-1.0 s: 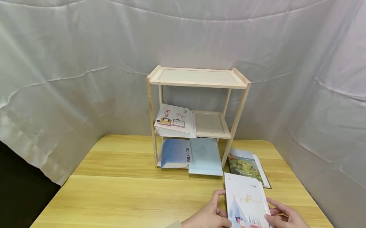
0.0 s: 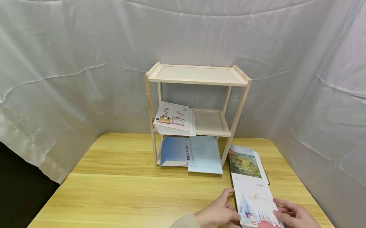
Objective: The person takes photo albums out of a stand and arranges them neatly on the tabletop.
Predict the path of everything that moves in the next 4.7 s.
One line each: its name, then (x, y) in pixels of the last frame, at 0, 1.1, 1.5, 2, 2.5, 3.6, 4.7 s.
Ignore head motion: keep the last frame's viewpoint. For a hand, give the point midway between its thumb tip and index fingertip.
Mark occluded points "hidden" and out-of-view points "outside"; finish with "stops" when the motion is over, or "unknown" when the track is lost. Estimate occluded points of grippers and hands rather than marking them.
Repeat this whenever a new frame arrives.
left hand: (240, 204) (244, 199) (244, 200) (241, 200) (229, 195) (207, 178) (188, 161)
right hand: (273, 205) (273, 203) (273, 203) (271, 200) (267, 196) (253, 183) (238, 173)

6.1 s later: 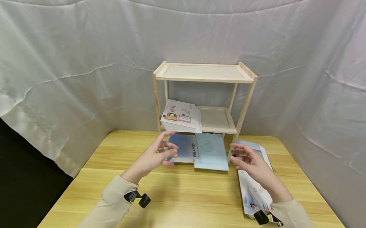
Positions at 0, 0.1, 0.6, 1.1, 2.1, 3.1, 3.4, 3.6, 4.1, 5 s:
left hand: (177, 141) (176, 140) (172, 136) (170, 134) (166, 128) stops
right hand: (232, 151) (231, 150) (229, 145) (225, 142) (216, 134) (203, 126) stops

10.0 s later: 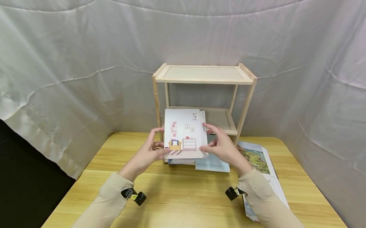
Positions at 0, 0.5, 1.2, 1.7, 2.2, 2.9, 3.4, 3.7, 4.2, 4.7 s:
white photo album with living room illustration: (185, 134) (186, 138) (190, 147) (194, 154) (199, 165) (204, 180) (206, 187) (207, 188) (208, 192) (209, 193)
left hand: (168, 140) (169, 145) (173, 154) (178, 159) (183, 169) (188, 182) (191, 189) (192, 190) (194, 195) (195, 195)
right hand: (202, 136) (203, 140) (207, 149) (212, 156) (217, 167) (218, 181) (220, 188) (221, 190) (222, 193) (222, 194)

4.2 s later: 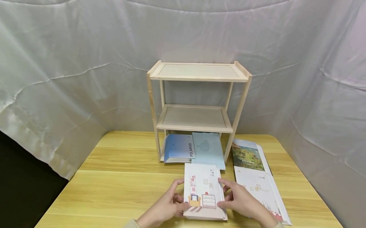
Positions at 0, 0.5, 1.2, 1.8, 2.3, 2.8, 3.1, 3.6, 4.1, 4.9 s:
left hand: (190, 193) (191, 194) (191, 192) (191, 192) (191, 194) (191, 194) (188, 194) (173, 181) (168, 172) (168, 159)
right hand: (218, 191) (218, 192) (218, 191) (218, 192) (216, 194) (216, 195) (216, 191) (211, 178) (204, 168) (196, 155)

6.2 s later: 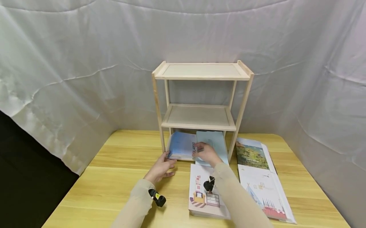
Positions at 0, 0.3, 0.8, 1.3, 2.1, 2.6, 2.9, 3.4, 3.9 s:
left hand: (174, 155) (174, 156) (175, 157) (175, 153) (174, 148) (175, 148) (175, 148) (173, 149) (174, 155)

